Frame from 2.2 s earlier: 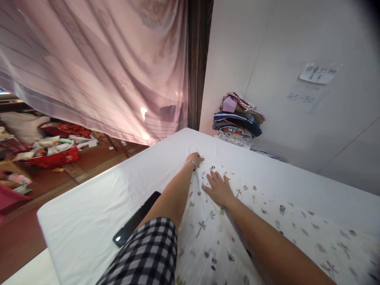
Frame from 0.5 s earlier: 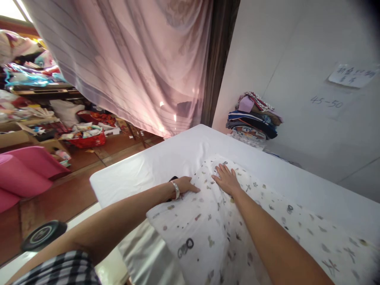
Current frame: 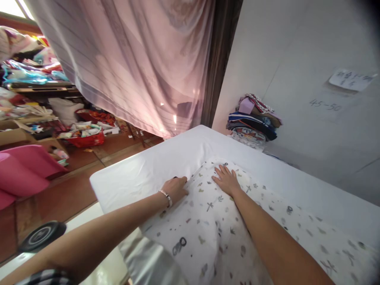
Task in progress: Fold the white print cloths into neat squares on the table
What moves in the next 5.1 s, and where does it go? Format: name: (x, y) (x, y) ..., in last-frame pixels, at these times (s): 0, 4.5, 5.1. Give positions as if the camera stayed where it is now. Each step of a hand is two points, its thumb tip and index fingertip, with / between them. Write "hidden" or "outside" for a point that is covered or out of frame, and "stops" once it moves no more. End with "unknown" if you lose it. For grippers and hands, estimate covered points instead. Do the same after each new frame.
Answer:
white printed cloth: (237, 226) outside (289, 268)

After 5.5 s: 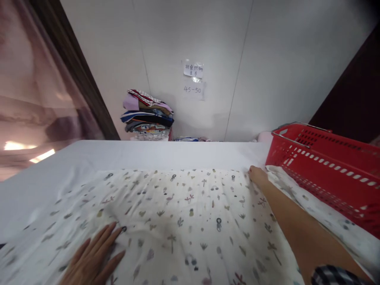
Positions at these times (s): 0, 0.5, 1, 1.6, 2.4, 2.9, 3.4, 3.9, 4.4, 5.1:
white printed cloth: (184, 226) (170, 237) (174, 230) (174, 226) (173, 228) (169, 227) (167, 231) (168, 230) (168, 227) (171, 226)
right hand: (250, 172)/(250, 171) (231, 173)/(231, 173) stops

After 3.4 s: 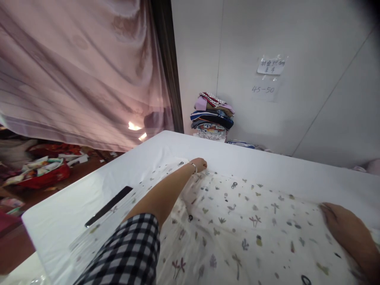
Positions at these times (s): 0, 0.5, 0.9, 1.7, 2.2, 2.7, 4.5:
white printed cloth: (220, 234) (221, 234) (221, 230) (224, 231) (221, 230) (223, 229) (226, 225)
left hand: (205, 168)/(206, 169) (204, 165)/(205, 165) (207, 163)/(208, 163) (216, 166)/(215, 165) (222, 172)/(222, 171) (221, 171)/(220, 174) (226, 169)/(222, 169)

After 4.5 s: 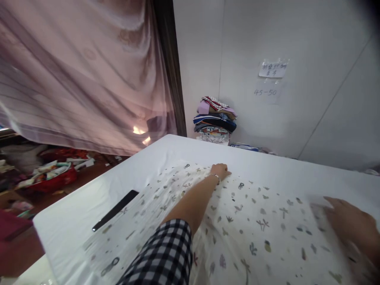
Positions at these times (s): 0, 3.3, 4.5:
white printed cloth: (232, 230) (203, 284) (183, 257)
right hand: (320, 204)/(315, 198) outside outside

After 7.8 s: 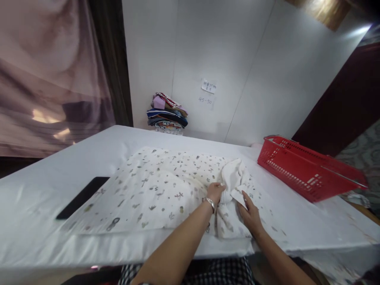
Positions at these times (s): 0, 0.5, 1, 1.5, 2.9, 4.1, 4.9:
white printed cloth: (172, 192) (170, 194) (171, 193) (177, 192) (199, 189) hidden (207, 187)
right hand: (240, 205)/(242, 193) (239, 206)/(239, 196) (244, 197)/(240, 195) (246, 192)/(242, 191) (225, 201)/(222, 191) (248, 249)/(246, 230) (205, 234)/(198, 213)

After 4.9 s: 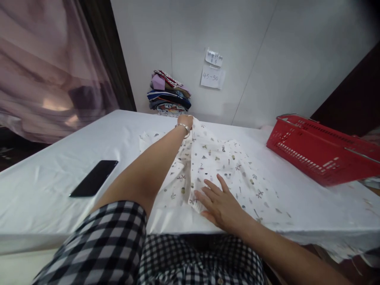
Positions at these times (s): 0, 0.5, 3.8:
white printed cloth: (208, 170) (210, 168) (196, 170)
left hand: (191, 118)/(193, 121) (200, 116)/(201, 118) (163, 130)/(161, 130)
right hand: (204, 213)/(197, 195) (180, 221)/(179, 204) (231, 144)/(235, 147)

